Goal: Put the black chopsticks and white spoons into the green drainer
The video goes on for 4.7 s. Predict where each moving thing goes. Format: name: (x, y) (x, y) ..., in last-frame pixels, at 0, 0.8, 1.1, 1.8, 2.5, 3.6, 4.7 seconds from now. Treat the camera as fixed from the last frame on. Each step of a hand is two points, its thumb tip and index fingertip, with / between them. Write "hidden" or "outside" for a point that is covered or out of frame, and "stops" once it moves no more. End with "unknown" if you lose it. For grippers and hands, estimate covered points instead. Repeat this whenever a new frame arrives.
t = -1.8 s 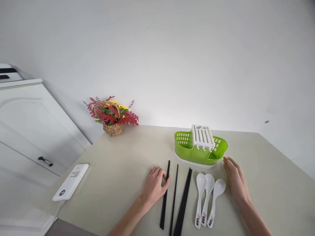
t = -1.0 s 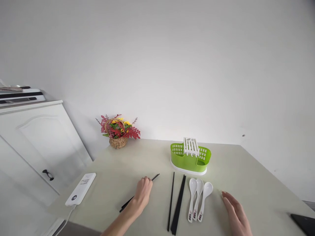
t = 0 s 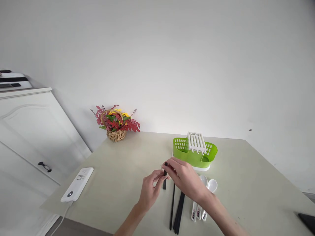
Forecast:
pair of black chopsticks: (165, 177) (165, 174) (165, 173) (180, 131) (184, 138) stops
pair of black chopsticks: (175, 203) (175, 203) (175, 203) (175, 203) (175, 203) (175, 203) (157, 191)
left hand: (165, 176)/(166, 175) (167, 185)/(168, 189) (167, 186)/(169, 188) (162, 181)/(165, 190) (163, 181)/(165, 190) (179, 205)/(172, 200) (158, 195)/(155, 203)
right hand: (166, 166)/(166, 173) (165, 163)/(168, 171) (164, 162)/(166, 169) (185, 114)/(188, 121) (184, 129)/(189, 125) (207, 148)/(210, 142) (231, 214)/(231, 212)

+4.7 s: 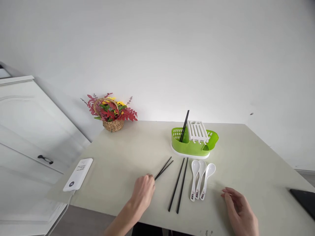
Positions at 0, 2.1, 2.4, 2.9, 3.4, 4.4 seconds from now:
pair of black chopsticks: (156, 178) (150, 144) (170, 117) (180, 125) (181, 126) (183, 126)
left hand: (157, 181)/(155, 189) (143, 137)/(144, 137) (171, 111)/(169, 111) (185, 119)/(182, 120) (186, 122)/(184, 121) (180, 182)/(179, 179)

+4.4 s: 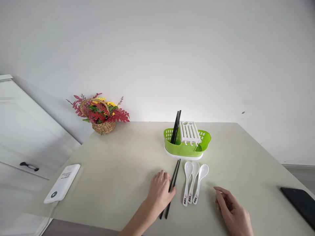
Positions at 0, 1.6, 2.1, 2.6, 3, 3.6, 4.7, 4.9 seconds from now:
pair of black chopsticks: (172, 189) (158, 187) (159, 190) (145, 152) (166, 121) (171, 126) stops
left hand: (173, 187)/(171, 184) (154, 179)/(158, 180) (154, 180)/(158, 183) (140, 147)/(143, 149) (170, 118)/(166, 118) (175, 124)/(172, 125) (157, 179)/(157, 189) (158, 180)/(157, 188)

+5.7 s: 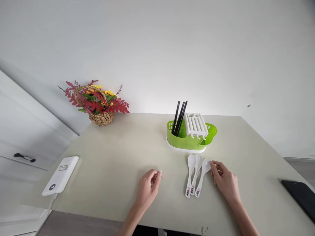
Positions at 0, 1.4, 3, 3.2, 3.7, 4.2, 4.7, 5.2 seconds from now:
white soup spoon: (202, 176) (202, 176) (202, 176) (203, 178) (204, 185) (217, 156) (183, 128) (179, 137)
right hand: (211, 164)/(210, 165) (211, 164)/(210, 166) (211, 165)/(210, 167) (211, 167)/(210, 168) (209, 173)/(210, 173) (232, 151)/(231, 153) (188, 129)/(190, 126) (185, 139)/(181, 138)

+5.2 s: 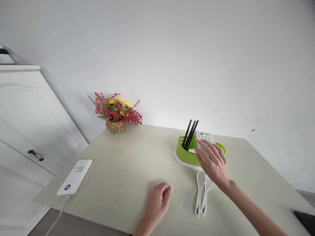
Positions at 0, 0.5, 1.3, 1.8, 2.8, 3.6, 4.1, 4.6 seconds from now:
white soup spoon: (206, 193) (206, 193) (206, 193) (215, 191) (185, 144) (184, 147) (193, 146) (193, 146)
white soup spoon: (199, 191) (199, 191) (199, 191) (199, 191) (199, 191) (199, 191) (199, 191) (189, 195)
right hand: (199, 153)/(195, 151) (198, 154)/(194, 150) (216, 179)/(215, 176) (224, 177)/(223, 182) (192, 144)/(189, 143) (187, 152)/(183, 147) (211, 177)/(212, 174) (187, 183)/(192, 191)

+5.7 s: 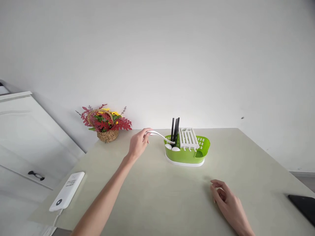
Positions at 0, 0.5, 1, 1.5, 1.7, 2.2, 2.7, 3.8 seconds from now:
white soup spoon: (160, 135) (165, 138) (164, 140) (155, 143) stops
left hand: (150, 133)/(152, 131) (158, 139)/(165, 138) (159, 141)/(167, 138) (151, 156)/(151, 152) (148, 168)/(149, 168) (147, 174)/(149, 176) stops
right hand: (212, 187)/(211, 185) (211, 187)/(211, 184) (210, 188)/(210, 185) (210, 188)/(210, 186) (208, 185)/(208, 180) (188, 163)/(193, 155) (204, 157)/(208, 152) (211, 170)/(217, 162)

